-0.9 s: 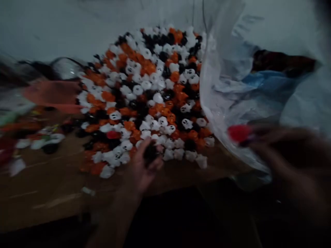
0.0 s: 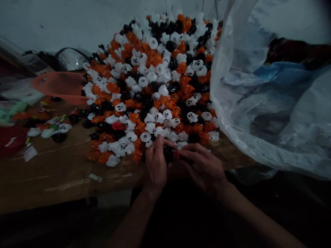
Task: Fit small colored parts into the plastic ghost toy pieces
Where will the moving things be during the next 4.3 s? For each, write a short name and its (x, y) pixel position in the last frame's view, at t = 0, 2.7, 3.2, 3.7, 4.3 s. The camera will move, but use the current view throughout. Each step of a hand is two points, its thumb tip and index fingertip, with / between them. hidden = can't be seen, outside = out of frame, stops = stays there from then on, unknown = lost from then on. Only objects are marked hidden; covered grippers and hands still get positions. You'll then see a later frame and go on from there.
orange plastic ghost: hidden hidden (126, 139) (137, 142) (135, 147)
yellow cap part with stem: hidden hidden hidden (179, 130) (143, 150)

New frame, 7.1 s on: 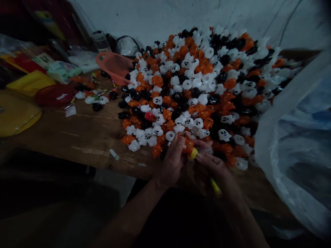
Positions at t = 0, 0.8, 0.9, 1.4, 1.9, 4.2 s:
orange plastic ghost: (188, 146) (168, 146) (167, 144) (176, 153) (180, 153) hidden
yellow cap part with stem: (193, 154) (175, 147) (174, 144) (183, 157) (186, 160) hidden
small yellow stick: (216, 187) (210, 188) (201, 184) (199, 190) (197, 196) hidden
orange plastic ghost: (128, 140) (128, 140) (128, 140) (128, 140) (128, 140) (120, 140)
left hand: (185, 139)/(186, 135) (170, 138)/(174, 135) (169, 137)/(172, 135) (180, 139)/(178, 151) (182, 137)/(181, 152) (129, 140)/(125, 138)
right hand: (198, 154)/(193, 160) (203, 156)/(200, 152) (197, 156)/(195, 154) (187, 163)/(187, 164) (188, 169)/(189, 169) unknown

